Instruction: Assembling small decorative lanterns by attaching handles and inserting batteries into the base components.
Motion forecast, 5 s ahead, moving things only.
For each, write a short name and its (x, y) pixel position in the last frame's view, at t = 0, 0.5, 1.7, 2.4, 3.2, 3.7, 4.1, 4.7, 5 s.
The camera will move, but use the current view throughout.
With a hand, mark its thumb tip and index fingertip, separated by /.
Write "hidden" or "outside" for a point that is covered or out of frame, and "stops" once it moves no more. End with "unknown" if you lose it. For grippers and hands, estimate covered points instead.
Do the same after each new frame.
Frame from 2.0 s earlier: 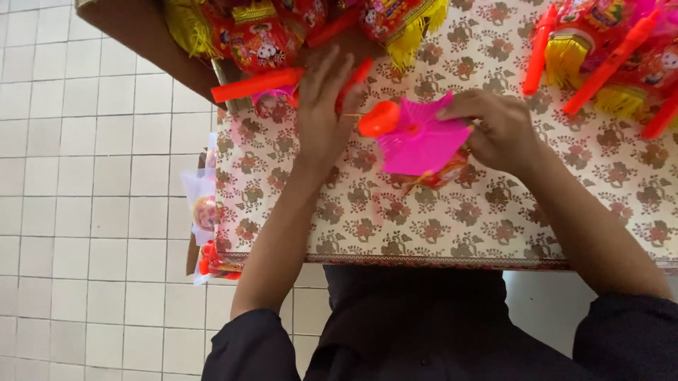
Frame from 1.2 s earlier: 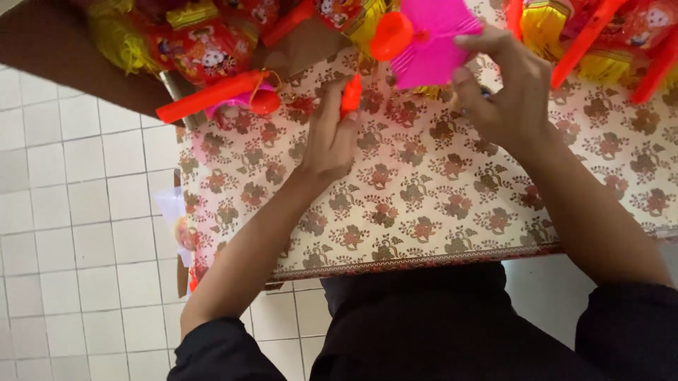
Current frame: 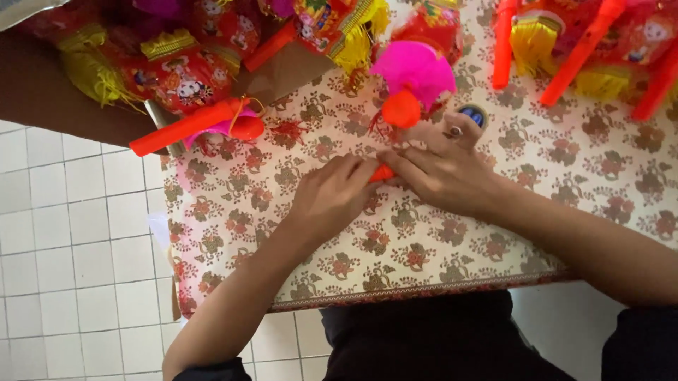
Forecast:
orange tube handle: (377, 174) (377, 178) (366, 175) (374, 174) (369, 183) (374, 176) (370, 179) (365, 169) (360, 160)
left hand: (381, 180)/(374, 167) (379, 183)/(370, 171) (382, 181)/(371, 165) (384, 182)/(372, 170) (389, 190)/(380, 161) (376, 180)/(375, 169) (385, 185)/(376, 169) (364, 184)/(369, 160) (361, 170)/(366, 152)
right hand: (383, 173)/(389, 156) (393, 177)/(388, 159) (386, 180)/(394, 156) (384, 178)/(394, 158) (382, 174)/(392, 164) (376, 185)/(391, 166) (383, 166)/(393, 162) (382, 180)/(387, 170) (387, 180)/(388, 159)

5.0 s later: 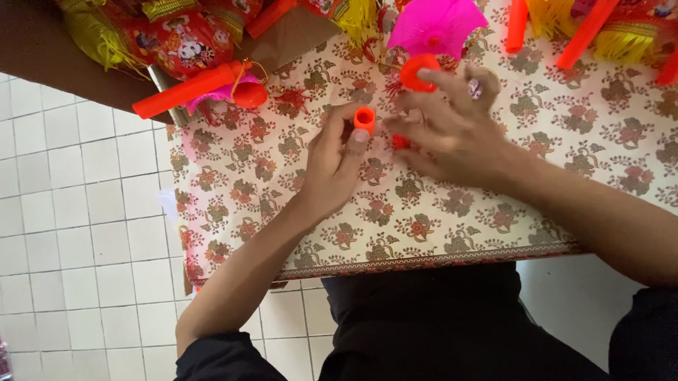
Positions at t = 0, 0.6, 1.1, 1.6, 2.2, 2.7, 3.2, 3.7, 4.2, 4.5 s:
orange tube handle: (363, 121) (363, 142) (375, 140) (370, 125) (371, 140) (367, 132) (391, 149) (380, 155) (401, 179) (367, 158)
blue and white battery: hidden hidden hidden (424, 112) (398, 144) (407, 132) (411, 150) hidden hidden hidden
blue and white battery: hidden hidden hidden (422, 138) (417, 147) (414, 154) (428, 153) (441, 151) (417, 188) hidden
left hand: (364, 131)/(370, 113) (384, 147)/(377, 129) (387, 145)/(391, 123) (388, 128)/(381, 108) (397, 158)/(384, 129) (395, 148)/(379, 124) (402, 159)/(402, 137) (398, 175)/(400, 149) (421, 204)/(412, 171) (387, 153)/(376, 163)
right hand: (392, 146)/(394, 122) (450, 90)/(466, 81) (465, 91)/(459, 84) (429, 118)/(433, 114) (412, 154)/(422, 152) (415, 145)/(434, 146) (412, 158)/(420, 154) (437, 161)/(450, 155) (414, 200)/(428, 204) (397, 155)/(395, 127)

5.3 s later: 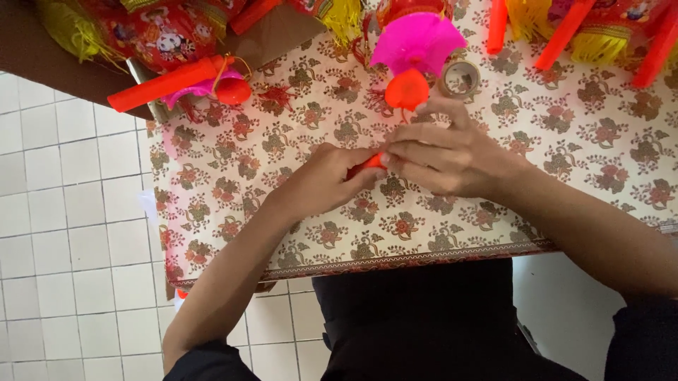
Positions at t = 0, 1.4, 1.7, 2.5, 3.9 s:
orange tube handle: (369, 163) (364, 156) (362, 151) (363, 137) (362, 147)
orange conical handle cap: (386, 158) (395, 147) (394, 145) (398, 135) (394, 138)
left hand: (382, 171)/(378, 180) (381, 167)/(373, 144) (379, 164)/(356, 155) (363, 147)/(366, 120) (378, 159)/(360, 140)
right hand: (384, 157)/(384, 163) (387, 159)/(393, 140) (385, 159)/(384, 134) (387, 141)/(400, 126) (388, 152)/(398, 125)

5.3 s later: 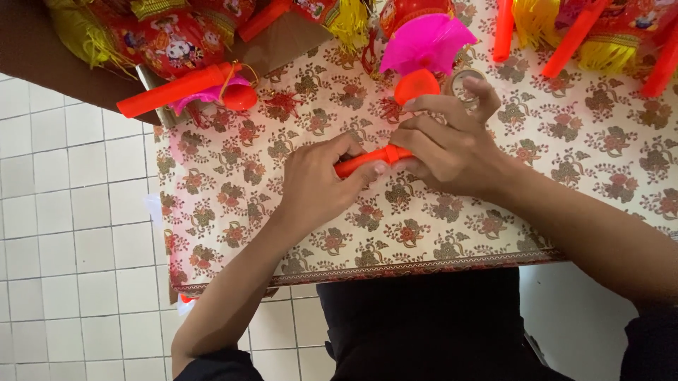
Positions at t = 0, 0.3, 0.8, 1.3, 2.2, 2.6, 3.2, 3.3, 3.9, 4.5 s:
red lantern with pink roof and yellow tassel: (426, 34) (411, 71) (403, 67) (424, 75) (468, 84) (474, 95) (475, 94) (476, 94) (462, 62) (426, 55)
orange tube handle: (358, 163) (337, 137) (306, 129) (296, 127) (320, 128) (322, 136) (326, 142) (328, 144) (330, 125) (320, 117)
orange conical handle cap: (397, 153) (360, 121) (305, 69) (295, 81) (330, 76) (334, 93) (341, 102) (341, 103) (360, 101) (349, 95)
left hand: (379, 167)/(361, 165) (323, 142)/(332, 158) (296, 126)/(331, 91) (284, 128)/(317, 140) (309, 131)/(346, 116) (308, 141)/(350, 130) (317, 138)/(349, 118) (320, 141)/(348, 114) (344, 126)/(326, 109) (331, 121)/(318, 106)
right hand: (389, 173)/(393, 137) (446, 94)/(455, 39) (412, 95)/(423, 47) (448, 50)/(445, 38) (488, 49)/(441, 53) (503, 50)/(463, 38) (509, 66)/(480, 43) (510, 70)/(483, 47) (492, 56)/(487, 45) (427, 85)/(439, 58)

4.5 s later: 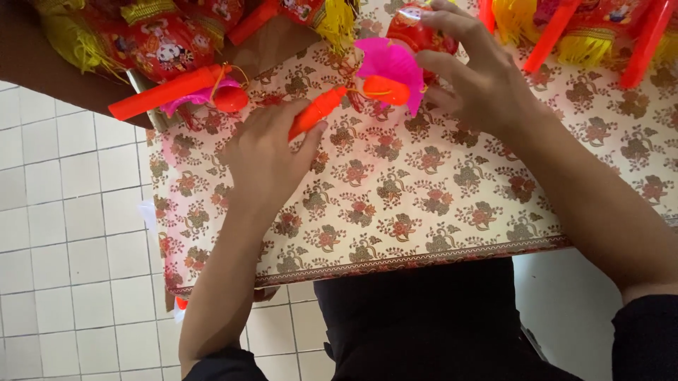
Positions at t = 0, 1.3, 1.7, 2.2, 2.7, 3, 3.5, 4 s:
red lantern with pink roof and yellow tassel: (408, 53) (468, 77) stops
orange tube handle: (308, 116) (374, 119) (377, 133) (403, 149) (418, 161) (417, 164) (409, 166) (414, 157)
orange conical handle cap: (336, 94) (401, 112) (403, 129) (423, 145) (433, 155) (432, 158) (431, 162) (433, 153)
small roll of tape: hidden (475, 141) (454, 168) stops
left hand: (319, 120)/(306, 105) (381, 123)/(379, 102) (382, 137)/(379, 116) (409, 156)/(398, 142) (414, 176)/(407, 153) (416, 181)/(410, 153) (411, 186)/(407, 154) (416, 168)/(400, 147)
right hand: (411, 83)/(421, 56) (469, 169)/(460, 54) (449, 193)/(430, 104) (406, 150)/(412, 129) (427, 174)/(429, 140) (424, 176)/(430, 144) (420, 181)/(429, 146) (421, 171)/(435, 141)

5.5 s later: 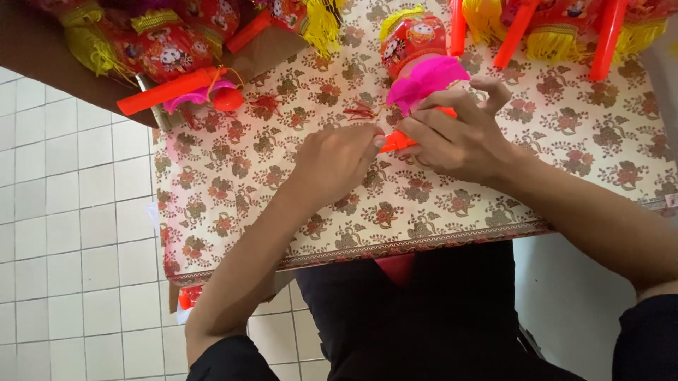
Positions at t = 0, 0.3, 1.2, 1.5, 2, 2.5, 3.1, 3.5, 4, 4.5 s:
orange conical handle cap: (404, 140) (404, 140) (410, 133) (407, 140) (409, 130) (408, 138) (409, 124) (407, 144) (411, 170) (411, 170)
blue and white battery: hidden hidden hidden hidden hidden hidden (390, 128) (392, 138) (397, 150) (430, 132)
left hand: (384, 143)/(379, 137) (391, 159)/(386, 131) (394, 143)/(384, 130) (388, 151)/(383, 120) (390, 135)/(377, 123) (397, 160)/(380, 132) (390, 148)/(382, 141) (400, 159)/(392, 135) (398, 162)/(374, 150) (401, 150)/(367, 146)
right hand: (400, 153)/(403, 127) (397, 151)/(406, 125) (394, 157)/(406, 123) (394, 144)/(401, 129) (397, 131)/(406, 119) (395, 139)/(406, 127) (395, 131)/(405, 116) (389, 153)/(399, 129) (403, 180)/(396, 140) (444, 114)/(447, 117)

